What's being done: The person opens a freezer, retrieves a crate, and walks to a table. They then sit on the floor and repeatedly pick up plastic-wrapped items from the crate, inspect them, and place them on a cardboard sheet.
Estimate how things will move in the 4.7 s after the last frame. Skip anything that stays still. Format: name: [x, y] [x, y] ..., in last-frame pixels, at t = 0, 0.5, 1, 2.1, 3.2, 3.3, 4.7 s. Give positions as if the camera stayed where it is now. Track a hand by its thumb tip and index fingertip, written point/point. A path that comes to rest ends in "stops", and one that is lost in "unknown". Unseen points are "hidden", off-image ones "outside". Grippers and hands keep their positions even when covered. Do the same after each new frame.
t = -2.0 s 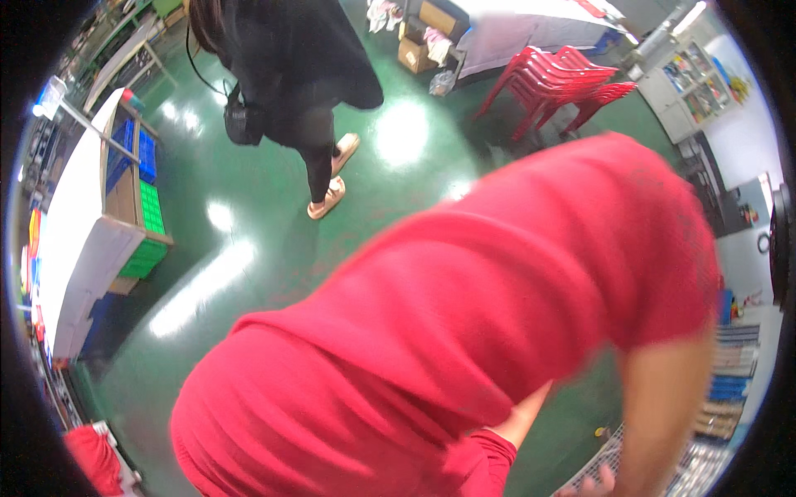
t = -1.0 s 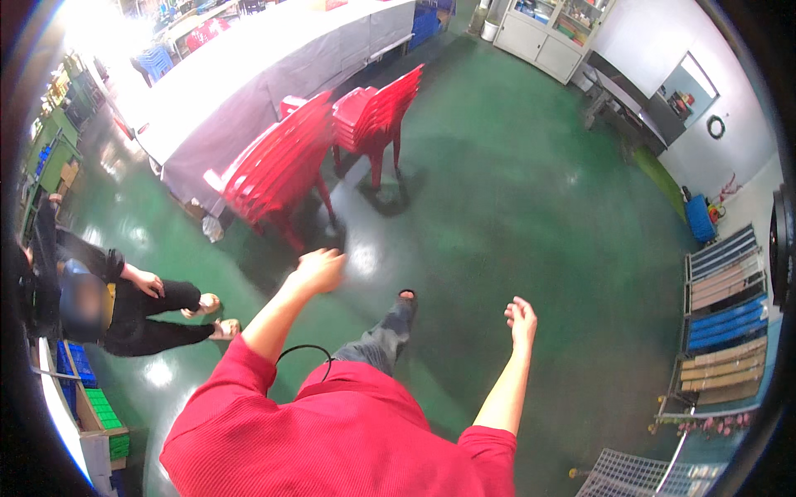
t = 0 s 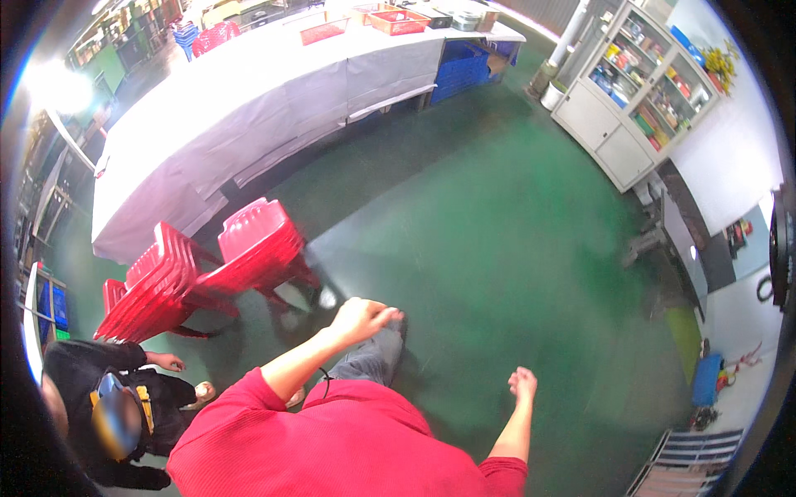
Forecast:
left hand: [395, 316]/[385, 322] [501, 166]/[501, 161] [489, 96]/[483, 96] [527, 50]/[524, 50] [512, 28]/[508, 29] [511, 28]/[507, 28] [489, 37]/[483, 33]
right hand: [517, 375]/[516, 373] [520, 320]/[517, 319] [540, 144]/[541, 146] [552, 76]/[555, 81] [521, 46]/[523, 47] [521, 46]/[522, 47] [446, 18]/[443, 18]

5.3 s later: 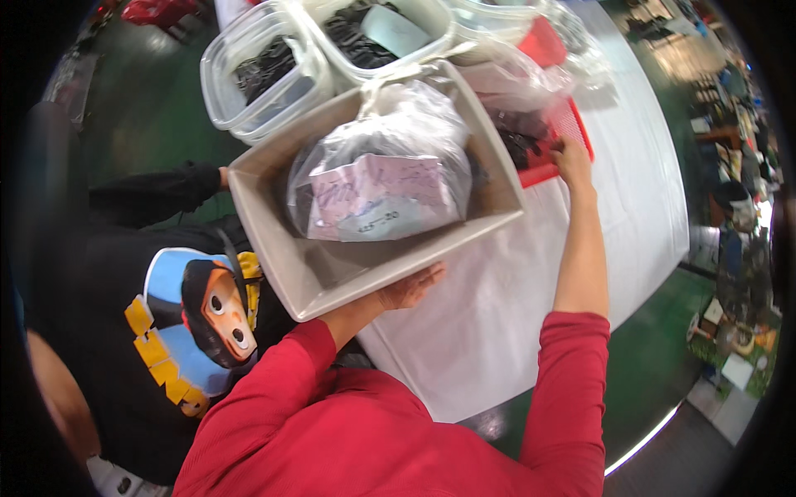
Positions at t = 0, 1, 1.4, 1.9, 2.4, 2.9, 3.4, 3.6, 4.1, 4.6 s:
small black plastic part: [547, 145] [565, 175] [586, 199] hidden hidden hidden hidden hidden hidden hidden
left hand: [424, 293]/[442, 273] [419, 285]/[441, 269] [421, 284]/[442, 269] [421, 285]/[440, 272] [416, 285]/[436, 271] [420, 278]/[441, 266] [433, 368]/[444, 356] [443, 414]/[450, 406] [434, 429]/[436, 418] [552, 450]/[557, 443]
right hand: [553, 151]/[554, 147] [580, 176]/[571, 168] [594, 205]/[590, 193] [548, 155]/[547, 149] [573, 183]/[573, 174] [447, 366]/[446, 360] [492, 419]/[493, 416] [476, 440]/[477, 435] [484, 430]/[486, 425] [538, 457]/[539, 454]

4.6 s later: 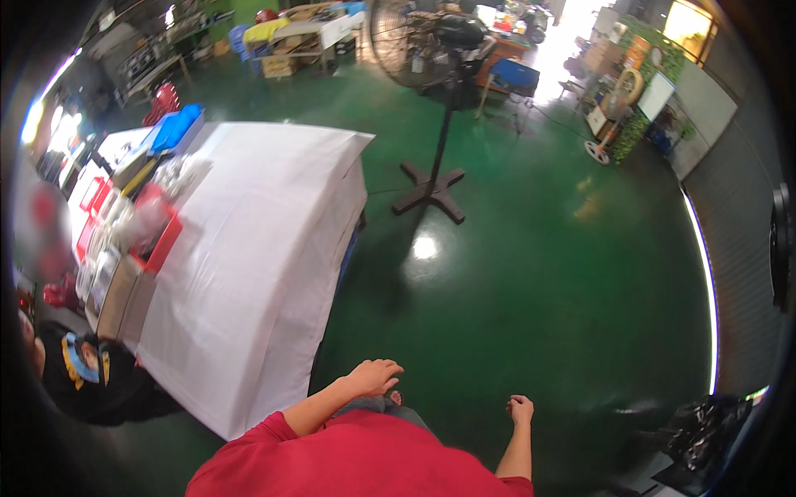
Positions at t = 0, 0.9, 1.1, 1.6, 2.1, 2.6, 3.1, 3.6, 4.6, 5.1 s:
left hand: [395, 382]/[399, 370] [526, 193]/[526, 190] [534, 177]/[532, 175] [516, 123]/[510, 122] [501, 72]/[497, 71] [463, 57]/[457, 58] [412, 39]/[406, 40] [374, 47]/[370, 51] [323, 90]/[323, 92] [281, 93]/[281, 95]
right hand: [510, 401]/[509, 397] [552, 323]/[551, 325] [569, 312]/[570, 314] [554, 120]/[552, 121] [542, 133]/[543, 135] [455, 65]/[453, 67] [416, 66]/[416, 68] [355, 64]/[355, 65] [295, 104]/[294, 106] [271, 118]/[270, 119]

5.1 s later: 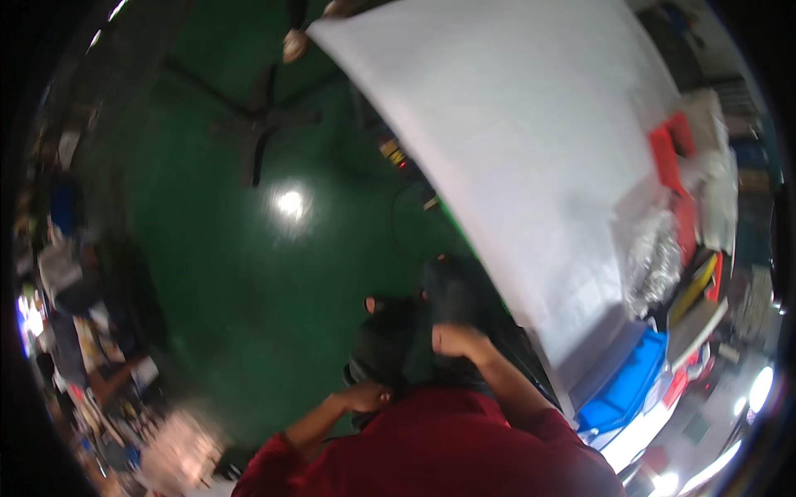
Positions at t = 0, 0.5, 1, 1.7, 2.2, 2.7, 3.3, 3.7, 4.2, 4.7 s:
brown cardboard sheet: hidden [472, 118] [455, 153] [323, 226] stops
clear bag of dark parts labeled 197: hidden hidden hidden [416, 123] [416, 123] [418, 107] [347, 204] [319, 204] [311, 209] [302, 212]
left hand: [387, 396]/[388, 393] [367, 235]/[368, 231] [384, 185]/[388, 171] [283, 278]/[275, 271] [289, 288]/[280, 280] [316, 251]/[313, 243] [357, 194]/[347, 164] [296, 208]/[302, 188] [292, 213]/[294, 196] [295, 217]/[285, 208]
right hand: [442, 338]/[443, 340] [451, 167]/[448, 154] [429, 214]/[430, 205] [392, 242]/[386, 239] [456, 108]/[451, 97] [437, 81]/[436, 78] [386, 152]/[374, 139] [335, 167]/[331, 155] [323, 198]/[316, 160] [316, 186]/[312, 161]

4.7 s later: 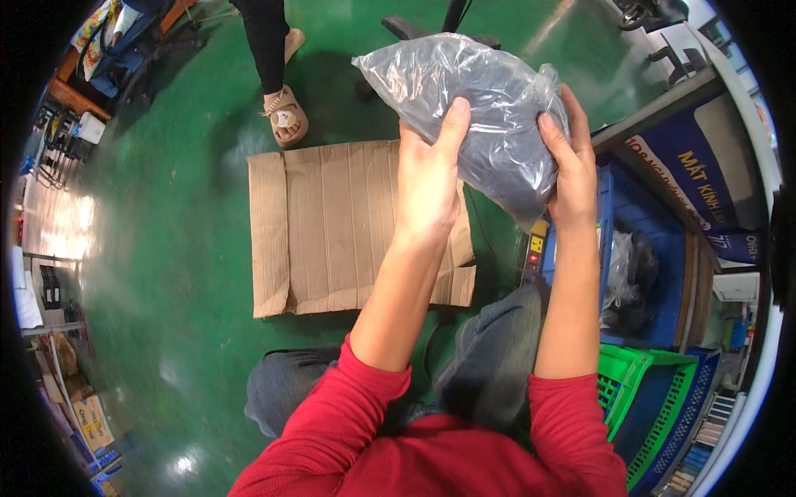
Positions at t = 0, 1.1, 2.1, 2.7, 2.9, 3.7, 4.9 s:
brown cardboard sheet: [354, 227] [354, 227] [300, 241] [379, 214] [432, 184] stops
clear bag of dark parts labeled 197: [479, 114] [401, 185] [525, 161] [512, 164] [509, 163] [439, 164] [378, 181]
left hand: [461, 98]/[443, 80] [365, 148]/[415, 127] [363, 203]/[361, 205] [445, 264]/[444, 255] [452, 165]/[471, 159] [399, 156]/[418, 144] [567, 203]/[566, 188]
right hand: [547, 117]/[558, 91] [472, 149]/[471, 121] [578, 137]/[587, 141] [559, 138]/[566, 135] [567, 132]/[569, 129] [475, 158]/[486, 140] [688, 235]/[685, 225]

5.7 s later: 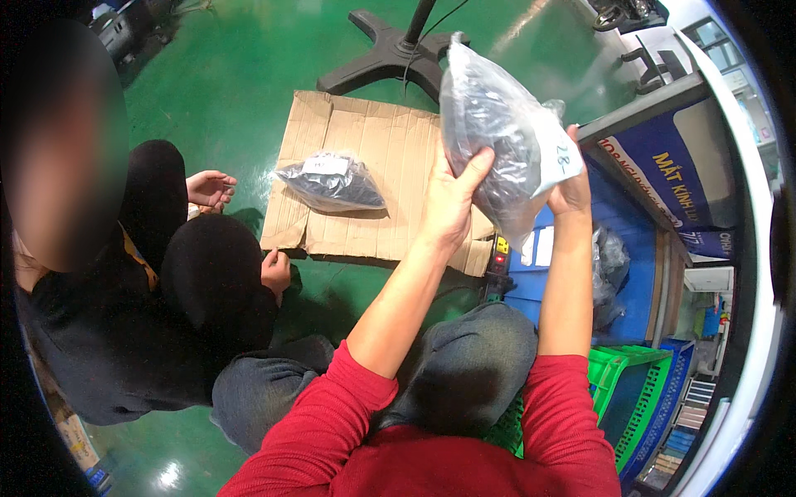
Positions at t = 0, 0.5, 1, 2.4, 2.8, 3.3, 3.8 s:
clear bag of dark parts labeled 028: [504, 139] [475, 130] [488, 129] [489, 125] [485, 133] [436, 142] [418, 153]
left hand: [495, 152]/[471, 116] [433, 116]/[442, 99] [449, 119]/[446, 103] [456, 129]/[453, 115] [445, 119]/[442, 114] [415, 139]/[432, 130] [408, 152]/[440, 145]
right hand: [580, 135]/[546, 120] [497, 157]/[522, 119] [519, 145]/[520, 129] [522, 160]/[526, 134] [518, 161]/[524, 128] [505, 152]/[503, 115] [487, 160]/[489, 129]

